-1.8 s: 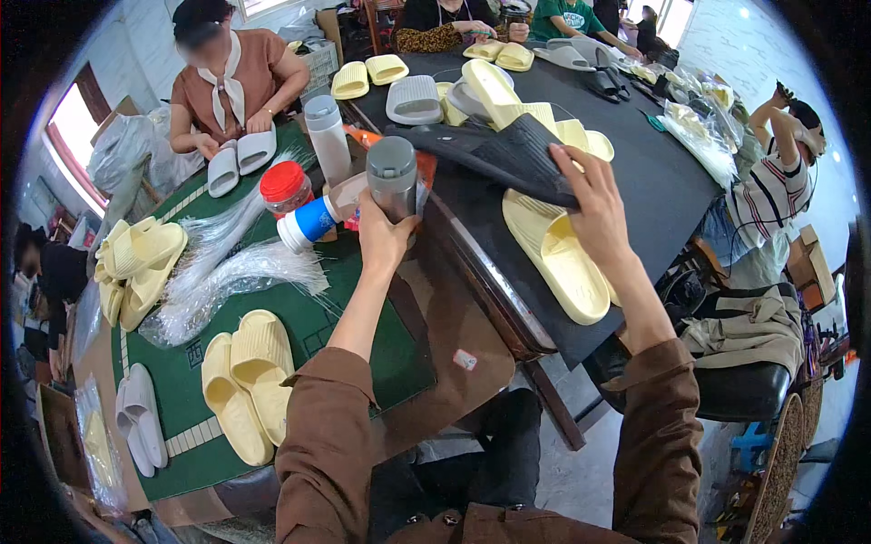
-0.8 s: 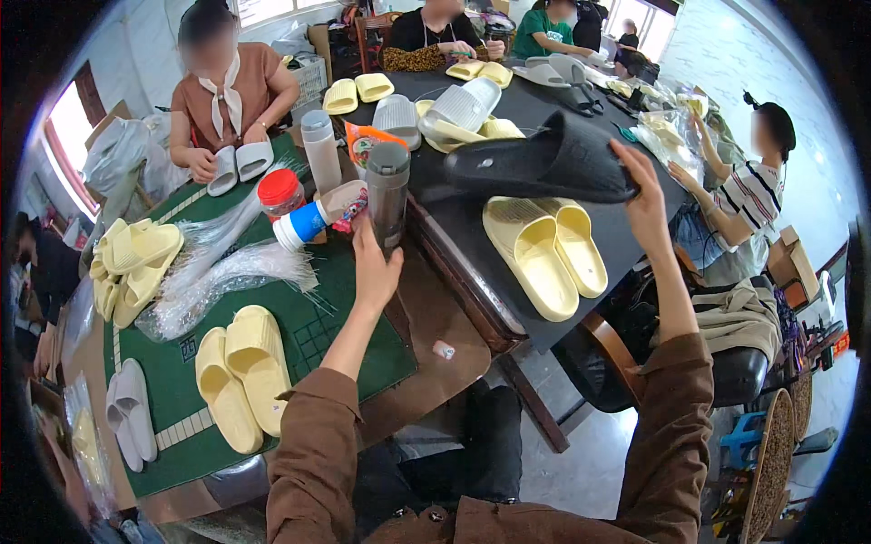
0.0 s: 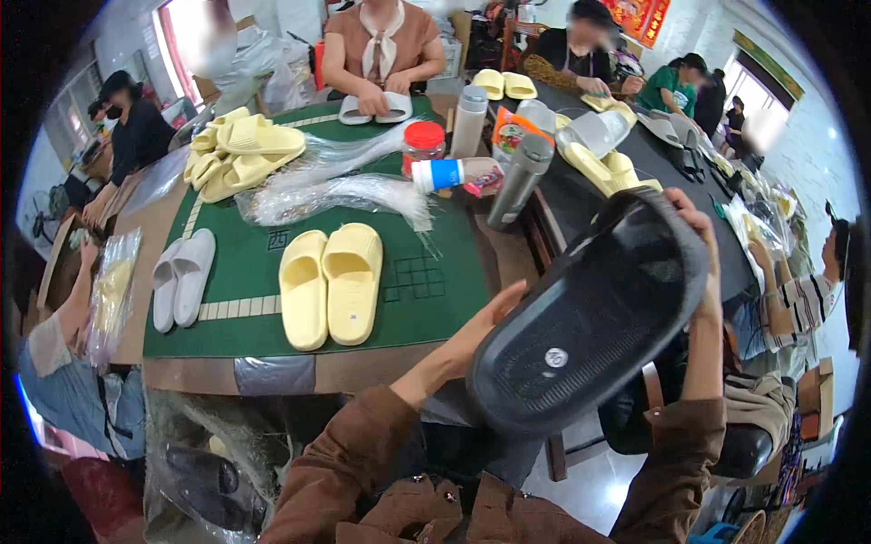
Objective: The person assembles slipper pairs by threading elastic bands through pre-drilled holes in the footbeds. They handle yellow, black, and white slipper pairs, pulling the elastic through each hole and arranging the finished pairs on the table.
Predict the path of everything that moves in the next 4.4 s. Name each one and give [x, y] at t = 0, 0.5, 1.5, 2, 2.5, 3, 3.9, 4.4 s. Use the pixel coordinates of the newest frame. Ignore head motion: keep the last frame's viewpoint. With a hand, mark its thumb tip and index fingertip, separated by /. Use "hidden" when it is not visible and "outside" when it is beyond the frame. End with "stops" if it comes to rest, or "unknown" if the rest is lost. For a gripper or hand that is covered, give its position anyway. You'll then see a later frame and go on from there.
black slipper with size sticker: [592, 316] [532, 329] [538, 293] [534, 295] [526, 300] stops
black slipper: [534, 286] [444, 316] [474, 292] [463, 285] stops
left hand: [526, 339]/[521, 280] [420, 310]/[409, 279] [454, 288]/[440, 259] [384, 425]/[388, 404] [365, 448]/[362, 434] [345, 447]/[339, 437] [350, 456]/[326, 437] [337, 454]/[320, 454]
right hand: [674, 246]/[674, 220] [566, 261]/[546, 255] [520, 273]/[504, 256] [544, 263]/[528, 237] [574, 413]/[576, 393] [539, 475]/[537, 475] [521, 462]/[529, 461] [512, 471]/[518, 473]

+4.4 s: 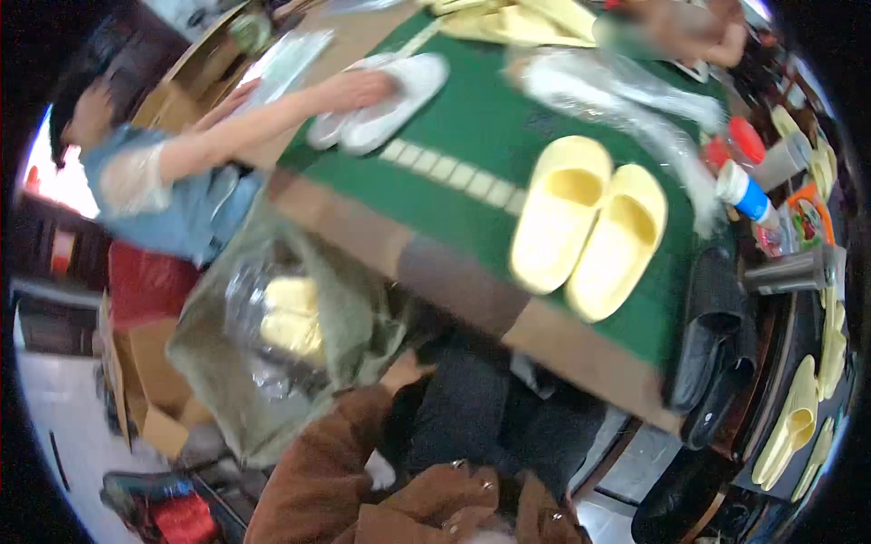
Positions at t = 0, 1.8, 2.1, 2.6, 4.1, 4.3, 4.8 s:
left hand: [436, 367]/[415, 351] [451, 333]/[434, 323] [467, 318]/[451, 308] [429, 335]/[416, 326] [425, 341]/[416, 337] [454, 377]/[455, 371] [596, 217]/[580, 201]
right hand: [560, 482]/[559, 484] [607, 443]/[600, 448] [607, 442]/[600, 447] [600, 464]/[593, 463] [598, 477]/[594, 476] [646, 470]/[635, 462] [688, 232]/[696, 234]

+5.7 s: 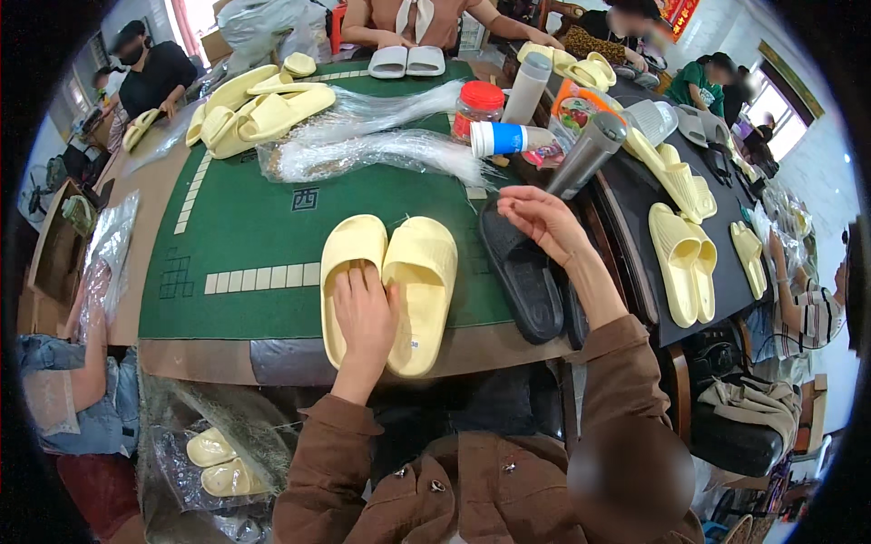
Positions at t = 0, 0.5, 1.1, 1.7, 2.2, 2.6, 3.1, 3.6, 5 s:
black slipper with size sticker: [576, 306] [576, 306] [576, 306] [584, 285] [521, 325] [502, 329] stops
black slipper: [521, 269] [521, 269] [521, 269] [515, 250] [459, 297] [458, 312] [458, 312] [458, 312] [505, 334]
pair of yellow slippers: [388, 292] [193, 285] [175, 305] stops
thin clear plastic tie: [490, 190] [527, 192] [621, 176] [619, 242] [610, 316] [546, 279] [459, 312] [450, 235] hidden
left hand: [393, 285]/[372, 269] [189, 284]/[185, 282] [327, 250]/[332, 221] [575, 285]/[578, 250] [491, 336]/[484, 311] [464, 340]/[472, 301] [381, 290]/[393, 270] [433, 246]/[429, 246] [455, 242]/[453, 226]
right hand: [517, 194]/[503, 189] [552, 198]/[541, 194] [653, 186]/[644, 178] [799, 329]/[799, 313] [621, 299]/[607, 291] [614, 244]/[598, 224] [530, 288]/[522, 281] [465, 239]/[465, 242] [709, 267]/[712, 266]

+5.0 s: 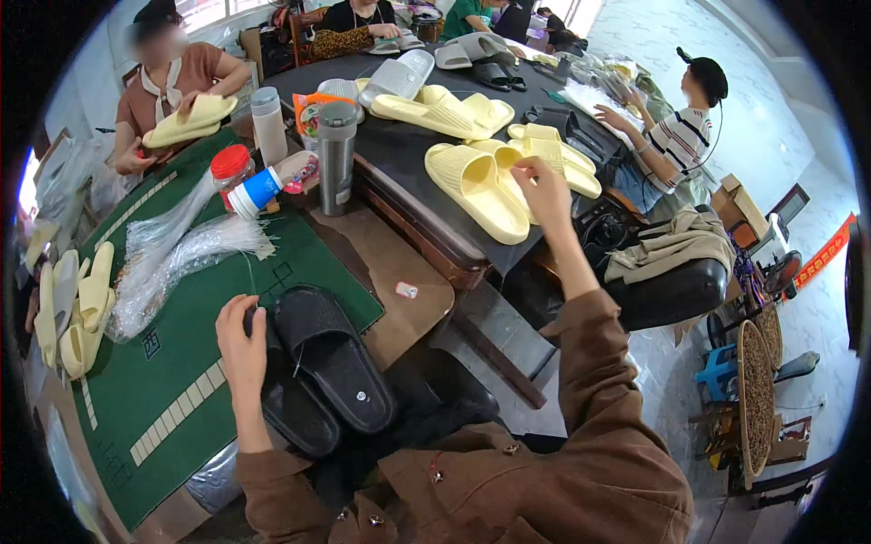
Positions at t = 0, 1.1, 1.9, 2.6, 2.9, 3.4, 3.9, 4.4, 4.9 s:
black slipper with size sticker: [335, 356] [309, 396] [138, 440] [122, 464] [97, 497] stops
black slipper: [288, 384] [231, 408] [118, 463] [106, 485] [96, 509] stops
pair of yellow slippers: [483, 188] [374, 309] [226, 385] [292, 341] [276, 355] [296, 350] [294, 334] [299, 341] [221, 392]
yellow slipper: [429, 114] [429, 114] [429, 114] [429, 114] [429, 114] [429, 114] [429, 114] [429, 114] [420, 164]
yellow slipper: [479, 110] [479, 110] [479, 110] [479, 110] [479, 110] [479, 110] [479, 110] [479, 110] [468, 131]
thin clear plastic tie: hidden hidden hidden hidden [392, 390] [309, 243] [336, 313] [296, 347] [266, 374]
left hand: [257, 312]/[250, 299] [305, 400]/[285, 380] [128, 448]/[115, 436] [112, 474]/[99, 464] [157, 415]/[137, 397] [269, 361]/[251, 334] [320, 369]/[313, 340] [311, 351]/[302, 328] [230, 411]/[213, 383]
right hand: [513, 171]/[519, 167] [397, 295]/[386, 274] [213, 369]/[220, 356] [283, 322]/[295, 311] [296, 347]/[284, 330] [319, 242]/[302, 240] [349, 303]/[340, 306] [456, 142]/[461, 125] [473, 168]/[471, 156]

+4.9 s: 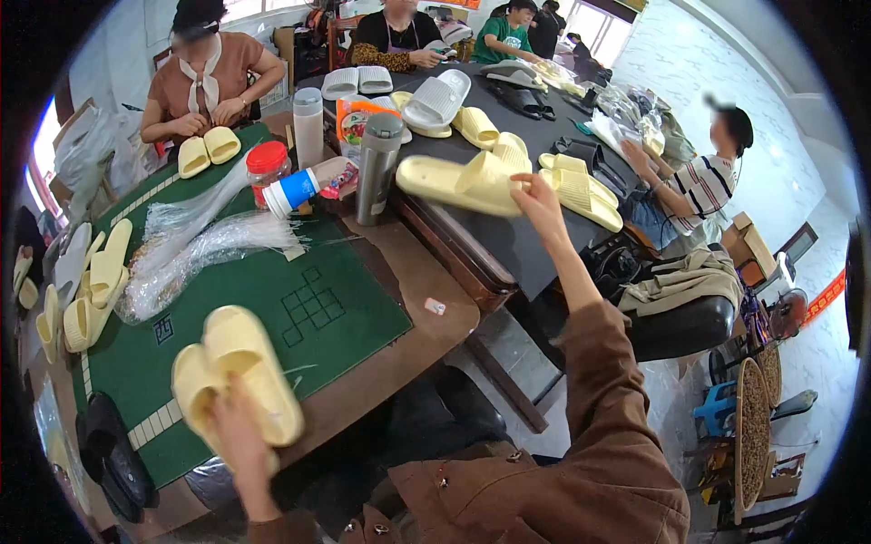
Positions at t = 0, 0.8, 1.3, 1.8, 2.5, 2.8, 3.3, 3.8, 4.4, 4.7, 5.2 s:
pair of yellow slippers: [237, 385] [122, 433] [119, 449] stops
yellow slipper: [463, 184] [452, 207] [461, 232] [443, 265] [440, 282] [370, 273] [331, 305] [325, 311] [347, 345] [336, 349] [336, 349]
yellow slipper: [512, 156] [510, 189] [495, 179] [497, 282] [502, 288] [420, 327] [350, 368] [352, 364] [291, 376] [281, 381] [281, 381]
thin clear plastic tie: [286, 373] [262, 396] [239, 420] [268, 426] [303, 416] [305, 411] [288, 401] [295, 406] [313, 431] [325, 445] [348, 472]
left hand: [243, 405]/[229, 374] [124, 446]/[111, 435] [247, 447]/[260, 413] [355, 439]/[367, 418] [385, 446]/[394, 426] [361, 447]/[372, 424] [364, 425]/[365, 398] [349, 415]/[355, 395] [181, 525]/[174, 471] [240, 542]/[253, 481] [275, 439]/[292, 417]
right hand: [514, 194]/[512, 181] [493, 232]/[497, 205] [484, 172]/[487, 152] [462, 258]/[468, 254] [450, 300]/[440, 277] [387, 283]/[398, 279] [370, 321]/[351, 302] [362, 338]/[348, 327] [316, 351]/[322, 338] [349, 416]/[326, 398] [376, 442]/[366, 437]

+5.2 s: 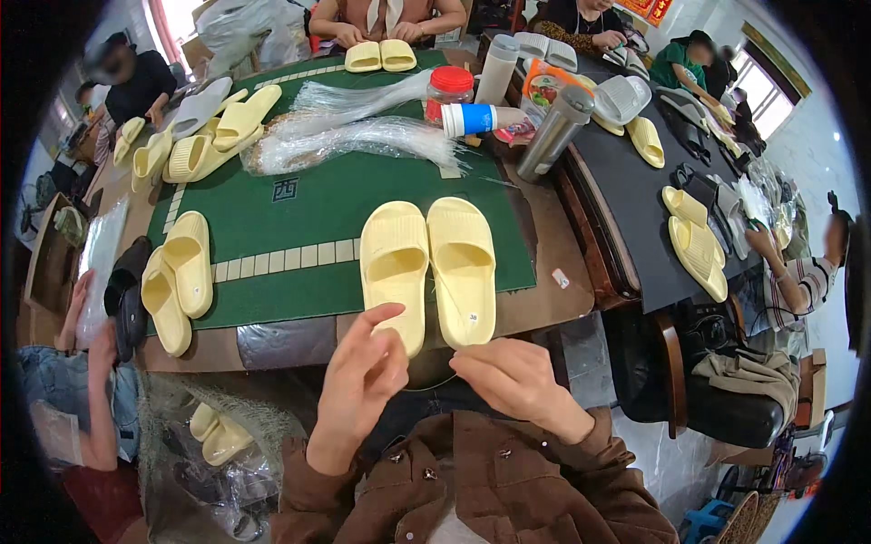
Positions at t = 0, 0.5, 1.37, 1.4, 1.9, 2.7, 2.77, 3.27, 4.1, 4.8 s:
yellow slipper: [393, 277] [393, 277] [393, 277] [393, 277] [393, 277] [400, 278] [402, 277] [404, 278] [407, 286] [410, 286]
thin clear plastic tie: [429, 386] [438, 313] [435, 328] [434, 328] [430, 324] [424, 188] [425, 191] [431, 190] [438, 192] [439, 197]
left hand: [377, 324]/[400, 312] [446, 326]/[455, 332] [398, 346]/[401, 338] [395, 342]/[396, 335] [379, 340]/[376, 338] [446, 276]/[424, 255] [447, 273]/[424, 253] [445, 268]/[426, 258] [455, 282]/[426, 264] [435, 201]/[430, 200]
right hand: [466, 369]/[464, 360] [451, 317]/[443, 310] [468, 321]/[466, 315] [471, 319]/[468, 313] [473, 316]/[474, 313] [452, 272]/[451, 258] [457, 273]/[456, 261] [461, 194]/[468, 198] [441, 179]/[430, 178] [443, 189]/[438, 188]

